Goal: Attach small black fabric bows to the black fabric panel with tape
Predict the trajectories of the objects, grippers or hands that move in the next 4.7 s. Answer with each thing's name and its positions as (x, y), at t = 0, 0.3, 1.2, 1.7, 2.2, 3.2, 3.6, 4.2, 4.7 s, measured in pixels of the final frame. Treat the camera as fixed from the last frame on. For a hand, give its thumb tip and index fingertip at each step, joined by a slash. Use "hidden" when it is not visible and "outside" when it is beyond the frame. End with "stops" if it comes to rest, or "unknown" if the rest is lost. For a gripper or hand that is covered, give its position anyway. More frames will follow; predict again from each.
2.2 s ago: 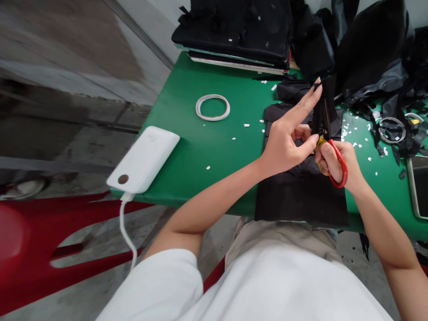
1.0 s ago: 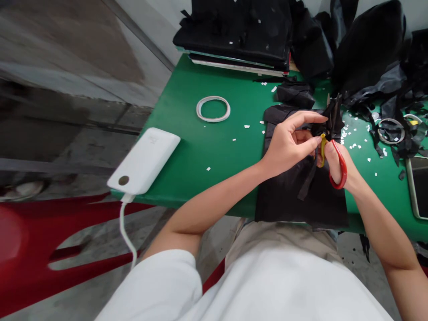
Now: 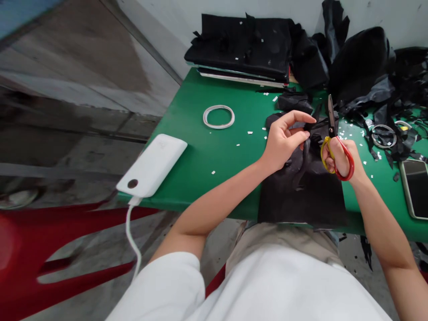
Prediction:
scissors with red and yellow handles: (334, 136) (327, 150) (357, 146) stops
black fabric strip: (310, 132) (301, 132) (326, 153) (326, 158) (320, 153) (310, 166) (297, 183) (289, 196) (301, 201)
left hand: (308, 134)/(315, 125) (294, 124)/(311, 122) (301, 132)/(314, 140) (304, 140)/(320, 135) (302, 131)/(307, 129) (305, 160)/(310, 161) (280, 173)/(289, 171) (282, 186)/(289, 187) (281, 191)/(283, 200)
right hand: (329, 135)/(327, 160) (333, 156)/(324, 172) (354, 150)/(364, 154) (373, 159)/(384, 154) (426, 205)/outside unknown

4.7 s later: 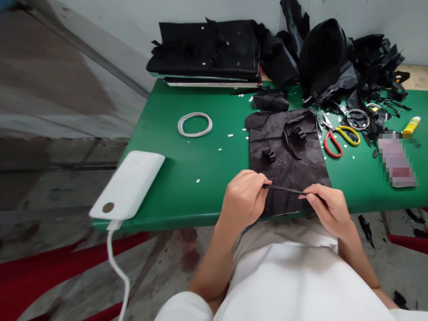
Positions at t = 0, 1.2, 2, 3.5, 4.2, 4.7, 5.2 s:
black fabric strip: (286, 189) (289, 207) (307, 204) (307, 208) (307, 216) (309, 209) (307, 206)
left hand: (265, 183)/(269, 192) (295, 213)/(306, 209) (312, 204)/(325, 191) (299, 211)/(314, 212) (308, 218)/(316, 220) (304, 214)/(305, 223) (305, 204)/(300, 221)
right hand: (307, 195)/(300, 201) (303, 219)/(300, 221) (311, 205)/(301, 216) (302, 216)/(313, 218) (310, 221)/(320, 229) (313, 216)/(313, 225) (311, 212)/(310, 217)

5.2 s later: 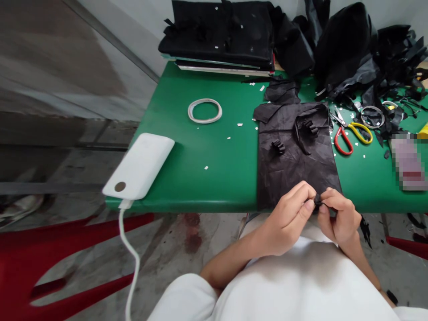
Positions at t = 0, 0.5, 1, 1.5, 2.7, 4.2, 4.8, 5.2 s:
black fabric strip: (318, 201) (318, 205) (323, 205) (325, 205) (324, 203) (325, 200) (313, 185) (315, 184)
left hand: (316, 199)/(310, 214) (314, 200)/(305, 214) (323, 224)/(314, 224) (333, 246)/(320, 236) (326, 234)/(318, 243) (318, 201)/(308, 210) (306, 179)/(305, 187) (308, 180)/(307, 190)
right hand: (320, 207)/(320, 212) (325, 203)/(326, 208) (328, 195)/(327, 201) (327, 190)/(324, 198) (321, 191)/(328, 204) (337, 186)/(336, 201) (326, 179)/(322, 187) (329, 180)/(324, 185)

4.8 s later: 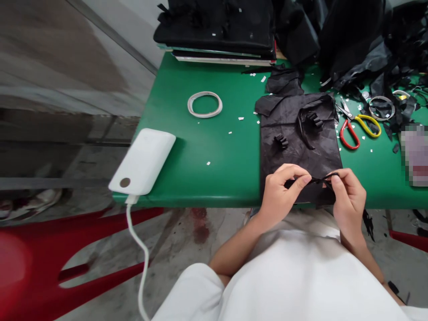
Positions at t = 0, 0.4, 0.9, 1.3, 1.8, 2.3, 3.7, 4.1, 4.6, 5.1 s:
black fabric strip: (317, 181) (320, 180) (315, 178) (300, 164) (288, 157) stops
black fabric strip: (301, 127) (301, 127) (301, 127) (301, 127) (301, 127) (299, 142) (322, 169) (320, 189) (321, 199) (303, 193)
left hand: (310, 175)/(309, 183) (312, 176)/(311, 186) (305, 174)/(305, 185) (289, 158)/(289, 162) (277, 154)/(276, 157) (288, 165)/(290, 140) (302, 182)/(296, 189) (311, 191)/(301, 204) (316, 210)/(319, 220) (310, 197)/(326, 189)
right hand: (331, 175)/(326, 184) (335, 176)/(329, 181) (328, 172)/(324, 178) (316, 172)/(309, 163) (311, 163)/(303, 148) (313, 186)/(297, 172) (349, 171)/(347, 162) (327, 188)/(318, 173) (333, 194)/(331, 203) (319, 192)/(308, 188)

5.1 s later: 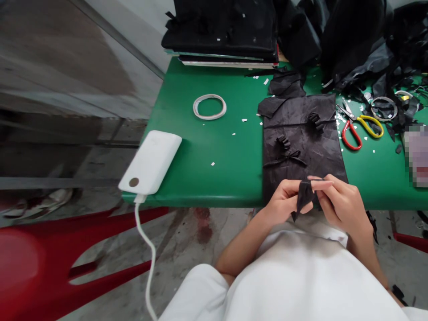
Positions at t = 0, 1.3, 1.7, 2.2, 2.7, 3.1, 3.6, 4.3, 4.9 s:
black fabric strip: (306, 193) (316, 193) (322, 185) (321, 195) (317, 196) (318, 187) (323, 190) (330, 188) (326, 188)
left hand: (312, 196)/(329, 189) (317, 204)/(328, 203) (313, 192)/(330, 172) (313, 200)/(324, 199) (316, 200)/(319, 205) (319, 191)/(320, 196) (314, 191)/(310, 203) (336, 221)/(323, 221) (343, 228)/(321, 228)
right hand: (321, 192)/(311, 188) (314, 199)/(320, 204) (321, 188)/(324, 199) (316, 204)/(327, 208) (317, 202)/(320, 207) (320, 197)/(323, 198) (327, 188)/(330, 190) (332, 176)/(332, 180) (324, 179)/(329, 185)

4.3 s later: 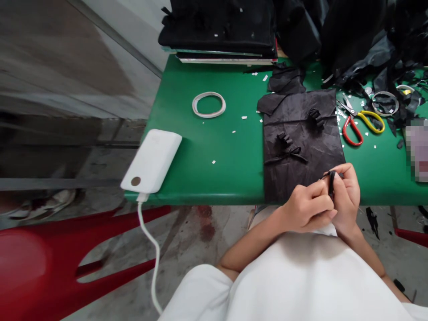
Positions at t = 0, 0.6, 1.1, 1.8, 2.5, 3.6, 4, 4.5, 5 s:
scissors with red and yellow handles: (355, 116) (355, 116) (355, 116) (355, 116) (355, 116) (385, 163) (360, 175) (336, 184) (336, 187)
black fabric strip: (331, 183) (328, 183) (331, 177) (325, 174) (321, 170) (308, 174) (306, 176) (300, 188) (304, 184)
left hand: (338, 216)/(324, 216) (344, 222)/(323, 223) (324, 193)/(315, 198) (322, 178)/(316, 169) (318, 171)/(310, 169) (304, 173)/(309, 172) (305, 176)/(305, 171) (297, 187)/(303, 179) (308, 184)/(309, 181)
right hand: (333, 171)/(334, 176) (326, 175)/(331, 181) (331, 168)/(334, 171) (329, 169)/(331, 175) (354, 138)/(355, 128) (359, 163)/(371, 166) (338, 179)/(357, 177) (320, 193)/(337, 191) (318, 193)/(324, 190)

